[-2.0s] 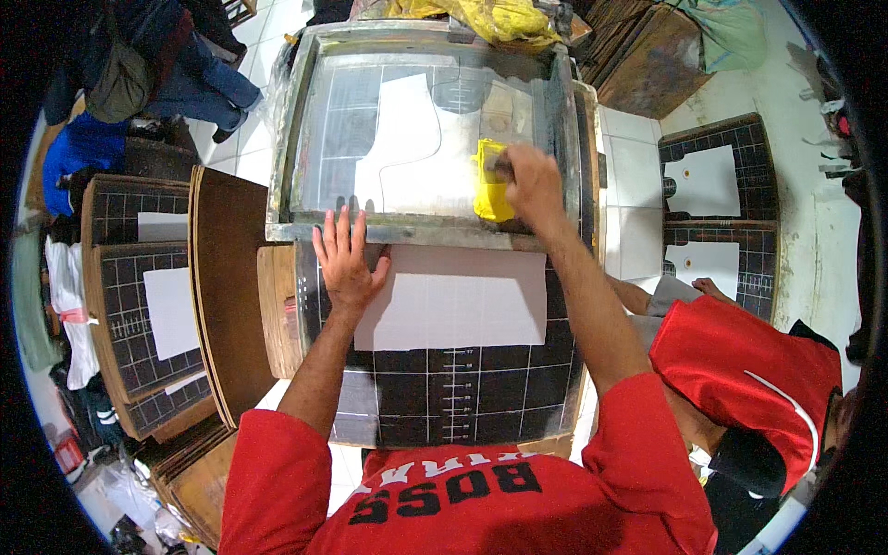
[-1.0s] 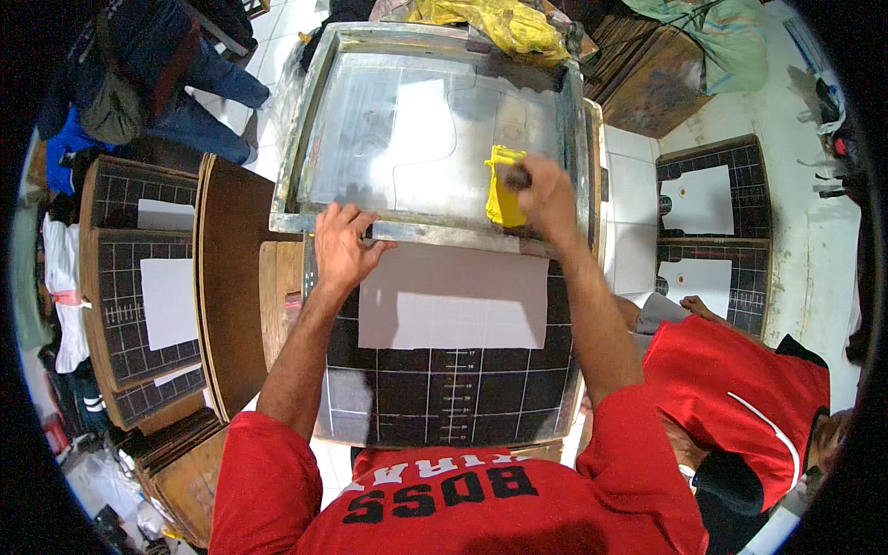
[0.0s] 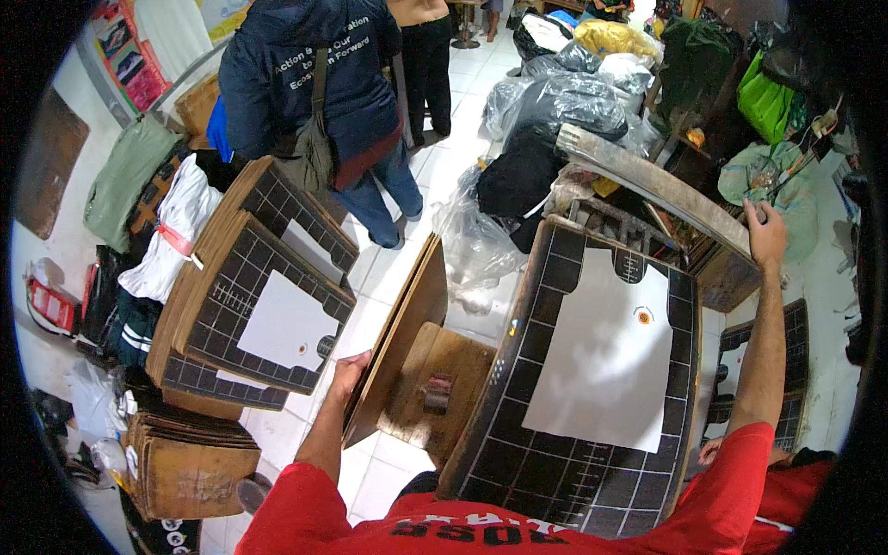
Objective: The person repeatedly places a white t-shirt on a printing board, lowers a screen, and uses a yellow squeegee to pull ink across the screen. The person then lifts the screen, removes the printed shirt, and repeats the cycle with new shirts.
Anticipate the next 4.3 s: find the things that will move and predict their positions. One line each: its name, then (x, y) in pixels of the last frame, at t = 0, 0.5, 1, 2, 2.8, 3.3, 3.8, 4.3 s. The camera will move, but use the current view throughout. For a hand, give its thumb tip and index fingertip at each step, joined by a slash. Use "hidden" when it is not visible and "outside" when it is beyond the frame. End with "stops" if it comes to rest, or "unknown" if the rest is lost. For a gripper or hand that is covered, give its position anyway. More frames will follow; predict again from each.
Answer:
metal screen printing frame: (658, 197) (665, 186) (673, 180) (668, 206) (671, 194) (624, 289) (605, 294) (602, 294)
small squeegee with yellow ink: (762, 211) (757, 198) (744, 175) (747, 214) (693, 299) (656, 342) (667, 326) (663, 347)
orange-striped grid board with white shirt: (393, 333) (365, 316) (507, 370) (573, 395) (584, 393) (593, 408) stops
left hand: (367, 353)/(370, 356) (346, 344)/(341, 340) (469, 493)/(471, 491) (450, 432)/(421, 420) (462, 446)/(431, 426) (490, 270)/(502, 278) (544, 362)/(540, 327) (539, 366)/(543, 328)
right hand: (748, 201)/(761, 203) (745, 189)/(759, 190) (736, 172)/(745, 169) (737, 208)/(743, 213) (744, 180)/(752, 182) (644, 337)/(658, 337) (666, 326)/(673, 323) (659, 344)/(667, 351)

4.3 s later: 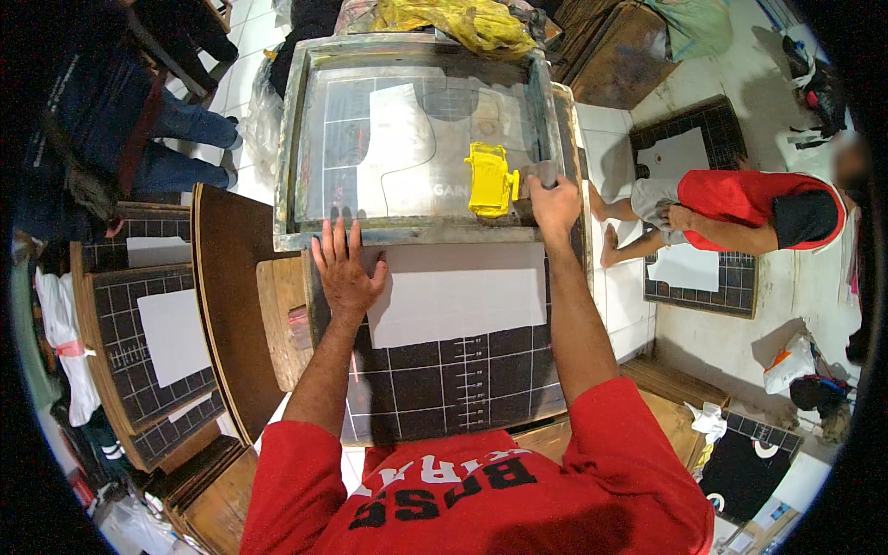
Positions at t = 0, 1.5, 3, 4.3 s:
metal screen printing frame: (419, 142) (425, 143) outside outside
small squeegee with yellow ink: (538, 178) (497, 181) outside outside
black grid board with white shirt: hidden hidden (208, 318) (228, 437)
left hand: (378, 261)/(354, 220) (370, 247)/(355, 225) (211, 316)/(213, 317) (269, 463)/(260, 460)
right hand: (531, 177)/(547, 181) (512, 191)/(503, 169) outside outside

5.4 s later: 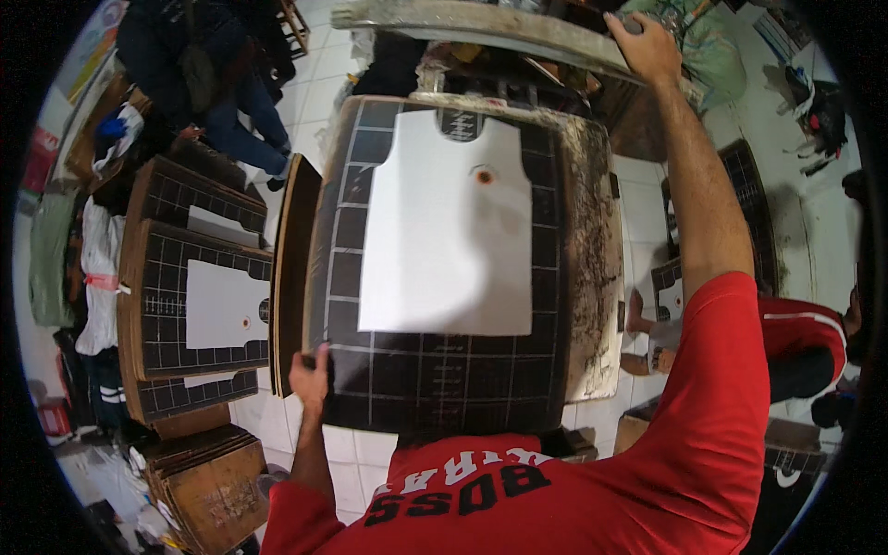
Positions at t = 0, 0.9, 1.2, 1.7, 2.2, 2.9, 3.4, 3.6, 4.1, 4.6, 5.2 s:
metal screen printing frame: (499, 33) (503, 29) (510, 41) (508, 8) (498, 129) (486, 154) (490, 154) (490, 151) (487, 149) (498, 132) (507, 26)
small squeegee with yellow ink: (631, 24) hidden hidden outside (568, 184) (540, 186) (540, 199) (543, 191) (543, 160) (562, 197) (640, 14)
black grid board with white shirt: (441, 264) (505, 265) (504, 269) (503, 249) (515, 259) stops
left hand: (325, 347)/(310, 354) (401, 372)/(367, 363) (399, 369)/(365, 359) (403, 364)/(363, 348) (358, 157)/(376, 159) (440, 248)/(419, 208) (436, 239)/(422, 207) (435, 230)/(422, 211) (436, 230)/(422, 211) (445, 203)/(425, 177) (274, 286)/(280, 297)
right hand: (605, 21)/(631, 13) outside outside outside (548, 180)/(568, 176) (550, 189)/(546, 181) (552, 202)/(548, 190) (553, 200)/(550, 187) (553, 167)/(549, 155) (544, 195)/(567, 186) (617, 12)/(638, 11)

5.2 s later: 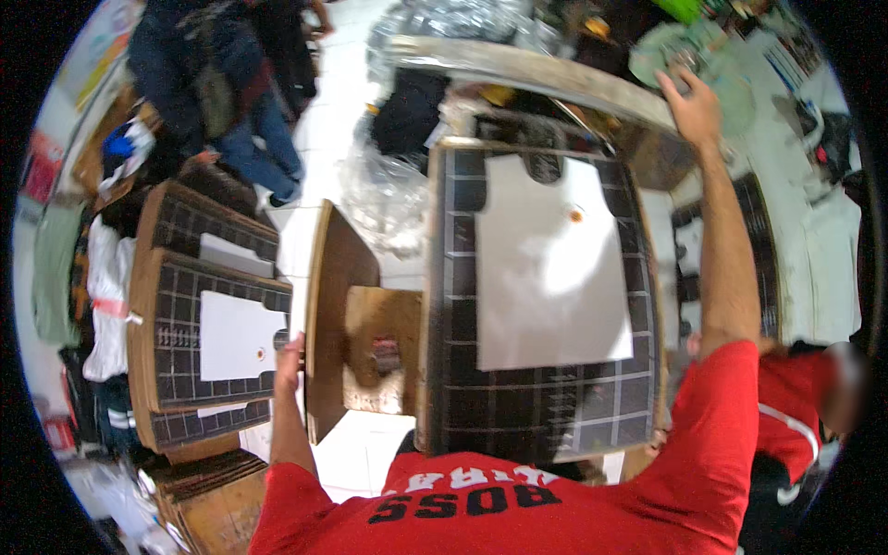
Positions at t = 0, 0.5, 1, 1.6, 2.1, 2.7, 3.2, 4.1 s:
metal screen printing frame: (548, 80) (558, 76) (558, 72) (556, 81) (549, 91) (555, 78) (555, 95) (561, 167)
small squeegee with yellow ink: (680, 78) (681, 73) (653, 56) (652, 63) (661, 90) hidden hidden (632, 181)
black grid board with white shirt: (315, 316) (309, 296) (320, 382) (395, 317) (487, 320) (530, 322) (529, 327) (537, 327)
left hand: (299, 331)/(303, 340) (306, 334)/(300, 333) (320, 428)/(315, 421) (345, 462)/(359, 466) (372, 411)/(355, 420) (426, 437)/(403, 438) (423, 430)/(396, 422) (399, 232)/(406, 221)
right hand: (660, 77)/(676, 71) (664, 66)/(677, 70) (642, 53)/(654, 49) (642, 65)/(653, 63) (643, 86)/(662, 77) (650, 60)/(665, 67) (655, 45)/(668, 55) (614, 176)/(630, 179)

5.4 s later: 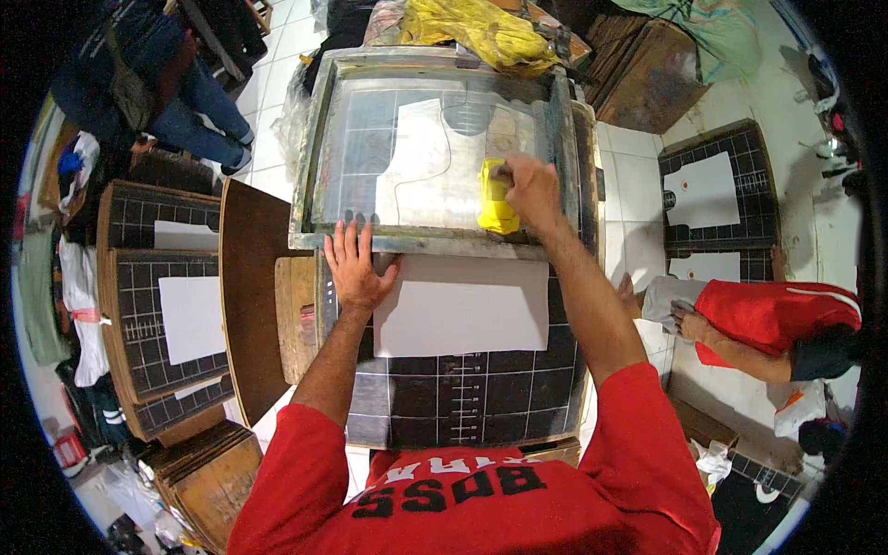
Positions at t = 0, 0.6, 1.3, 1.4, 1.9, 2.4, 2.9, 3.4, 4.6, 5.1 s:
metal screen printing frame: (438, 155) (429, 152) (426, 139) (419, 113) (427, 5) outside outside outside outside outside
small squeegee with yellow ink: (501, 173) (502, 204) (517, 222) (551, 173) outside outside outside outside outside (612, 58)
pink-marked grid board with white shirt: hidden hidden hidden hidden (242, 294) (229, 284) (152, 375) (286, 349) (474, 282) (475, 283)
left hand: (392, 263)/(366, 223) (389, 257)/(364, 230) (380, 239)/(349, 206) (371, 203)/(337, 160) (237, 299)/(245, 304) (228, 301)/(223, 298) (150, 344)/(149, 340) (376, 446)/(338, 436) (373, 385)/(349, 381) (368, 381)/(338, 373)
right hand: (514, 182)/(508, 171) (516, 209)/(509, 192) (496, 225)/(522, 206) (518, 165)/(554, 156) outside outside outside outside outside outside

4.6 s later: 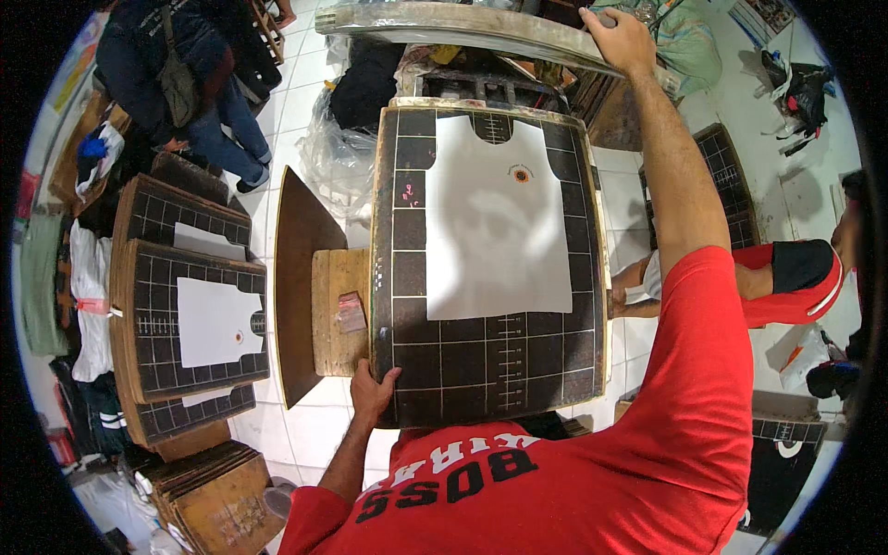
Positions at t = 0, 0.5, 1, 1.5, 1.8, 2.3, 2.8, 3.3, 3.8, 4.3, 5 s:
metal screen printing frame: (493, 35) (482, 28) (494, 114) (469, 156) (465, 158) (462, 159) (462, 158) (461, 154) (462, 143) (463, 56) (491, 40)
small squeegee with yellow ink: (606, 18) (587, 75) (563, 136) (521, 184) (514, 162) (515, 162) (524, 185) (518, 158) (534, 209) (605, 44) (620, 30)
left hand: (398, 370)/(373, 369) (392, 367)/(361, 363) (323, 162)/(340, 160) (424, 237)/(395, 208) (421, 244)/(396, 211) (415, 251)/(394, 213) (412, 238)/(396, 218) (411, 239)/(395, 218) (415, 223)/(394, 196) (290, 216)/(256, 206) (272, 308)/(266, 305)
right hand: (581, 15)/(602, 10) outside/(603, 5) (542, 133)/(563, 133) (530, 188)/(524, 178) (524, 169)/(518, 159) (523, 171)/(519, 159) (534, 193)/(529, 180) (522, 164)/(522, 154) (524, 210)/(537, 194) (585, 35)/(601, 38) (598, 22)/(622, 22)

